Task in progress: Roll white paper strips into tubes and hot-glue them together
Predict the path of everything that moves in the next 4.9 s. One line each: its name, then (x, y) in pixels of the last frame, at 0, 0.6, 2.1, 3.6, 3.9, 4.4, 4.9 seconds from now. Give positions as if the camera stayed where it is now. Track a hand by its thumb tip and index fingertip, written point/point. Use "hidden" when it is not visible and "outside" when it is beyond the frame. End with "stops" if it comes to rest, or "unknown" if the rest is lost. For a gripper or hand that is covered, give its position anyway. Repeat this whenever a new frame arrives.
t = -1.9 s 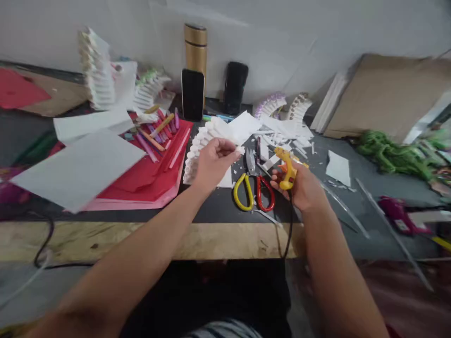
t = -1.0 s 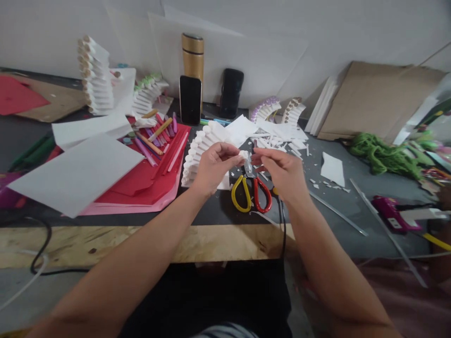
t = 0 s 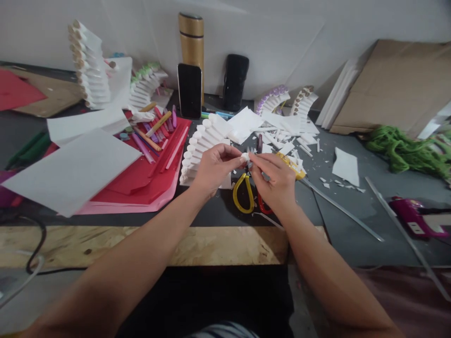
left hand: (245, 160)/(239, 156) (246, 160)/(240, 158) (243, 160)/(237, 154) (243, 160)/(245, 148) stops

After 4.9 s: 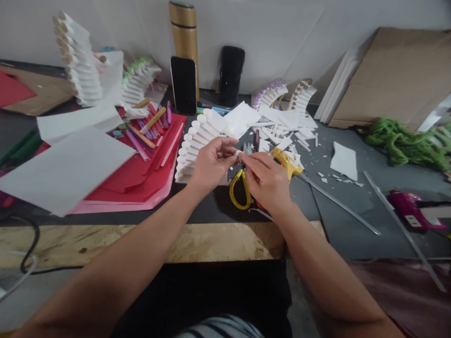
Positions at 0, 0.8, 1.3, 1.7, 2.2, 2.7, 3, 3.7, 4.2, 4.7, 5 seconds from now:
left hand: (239, 158)/(238, 145) (243, 164)/(245, 151) (243, 164)/(246, 151) (242, 163)/(246, 148) (244, 161)/(245, 148) (245, 160)/(244, 145) (246, 160)/(245, 145) (244, 155)/(245, 143) (242, 157)/(241, 144) (238, 157)/(242, 145) (236, 154)/(240, 150)
right hand: (250, 166)/(237, 156) (252, 157)/(251, 159) (254, 156)/(254, 160) (252, 158)/(254, 159) (251, 163)/(252, 165) (250, 162)/(255, 159) (251, 162)/(254, 162) (253, 163)/(245, 159) (246, 167)/(250, 168) (258, 154)/(260, 160) (257, 155)/(256, 152)

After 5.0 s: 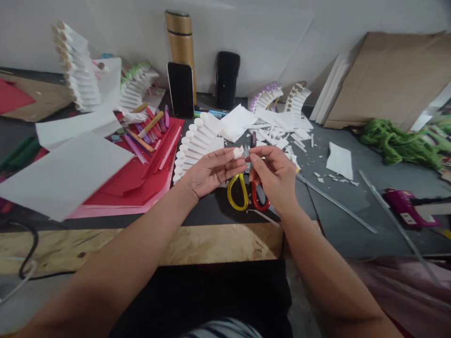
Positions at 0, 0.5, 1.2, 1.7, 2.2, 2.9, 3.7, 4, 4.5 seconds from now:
small rolled white paper tube: (237, 152) (241, 159) (242, 153) (236, 148) (241, 153) (243, 158) (243, 164) (243, 164) (244, 160)
scissors with yellow and red handles: (247, 185) (247, 185) (244, 185) (262, 176) (275, 192) (267, 195) (264, 198) (264, 199) (271, 184)
left hand: (233, 156)/(236, 152) (237, 160)/(240, 161) (242, 158)/(239, 151) (232, 154)/(229, 149) (236, 155)/(234, 151) (240, 162)/(235, 158) (243, 163)/(240, 161) stops
right hand: (252, 157)/(252, 154) (246, 159)/(248, 162) (245, 180)/(254, 178) (256, 183)/(254, 174) (254, 203)/(270, 178) (244, 204)/(262, 182) (249, 198)/(261, 190) (249, 199)/(261, 192) (253, 180)/(264, 180)

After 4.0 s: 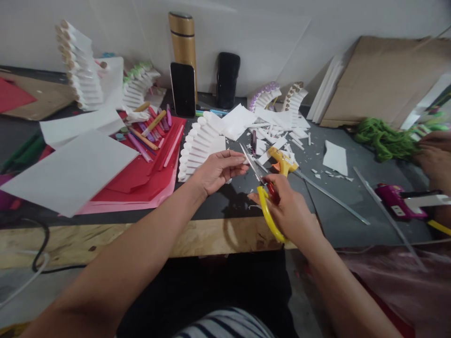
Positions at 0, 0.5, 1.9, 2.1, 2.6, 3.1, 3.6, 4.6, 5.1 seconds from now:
small rolled white paper tube: (246, 161) (247, 156) (248, 158) (248, 157) (247, 159) (248, 161) (246, 157) (239, 151) (238, 151)
scissors with yellow and red handles: (266, 192) (273, 178) (247, 182) stops
thin curved white paper strip: (256, 206) (256, 206) (256, 206) (256, 206) (256, 206) (256, 206) (256, 206) (268, 219) (252, 149)
left hand: (244, 160)/(243, 158) (245, 160)/(243, 155) (247, 159)/(248, 155) (246, 158)/(246, 154) (246, 154)/(246, 153) (251, 164)/(251, 155) (248, 160)/(250, 152) (242, 153)/(241, 148) (238, 151)/(238, 146)
right hand: (253, 193)/(263, 187) (257, 175)/(265, 175) (250, 154)/(249, 159) (248, 152)/(247, 159) (250, 151)/(250, 156) (250, 151)/(252, 156) (254, 145)/(252, 159) (275, 225)/(282, 226) (282, 160)/(283, 169)

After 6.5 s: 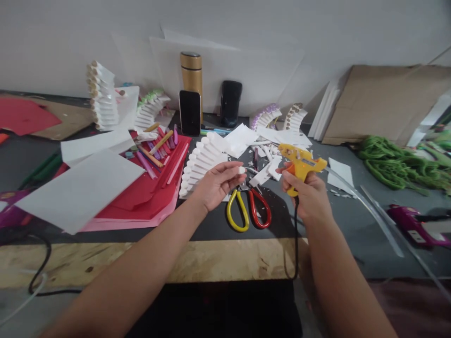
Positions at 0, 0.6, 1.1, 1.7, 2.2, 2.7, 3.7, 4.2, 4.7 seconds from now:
yellow hot glue gun: (301, 161) (290, 173) (279, 180) (277, 180) (279, 180) (278, 181) (280, 180) stops
right hand: (282, 172)/(285, 170) (281, 174)/(277, 186) (271, 184)/(271, 197) (269, 184)/(272, 200) (270, 184)/(272, 198) (268, 186)/(273, 201) (269, 185)/(275, 199) stops

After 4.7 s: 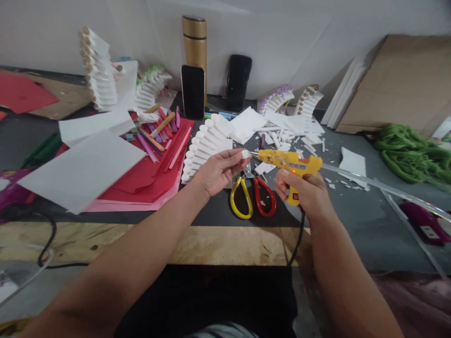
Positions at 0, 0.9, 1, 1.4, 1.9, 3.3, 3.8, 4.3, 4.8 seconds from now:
yellow hot glue gun: (293, 164) (296, 165) (293, 166) (292, 166) (281, 151) stops
small rolled white paper tube: (245, 154) (249, 157) (250, 157) (251, 157) (262, 170) (255, 166) stops
left hand: (241, 156)/(244, 153) (244, 159)/(245, 155) (245, 159)/(246, 155) (246, 160)/(245, 154) (262, 175)/(263, 168) (252, 173)/(256, 164) (252, 168)/(253, 163) stops
right hand: (278, 171)/(285, 187) (308, 154)/(291, 167) (298, 159)/(285, 168) (295, 175)/(291, 175) (270, 173)/(268, 169) (256, 168)/(256, 162) (254, 168)/(257, 163) stops

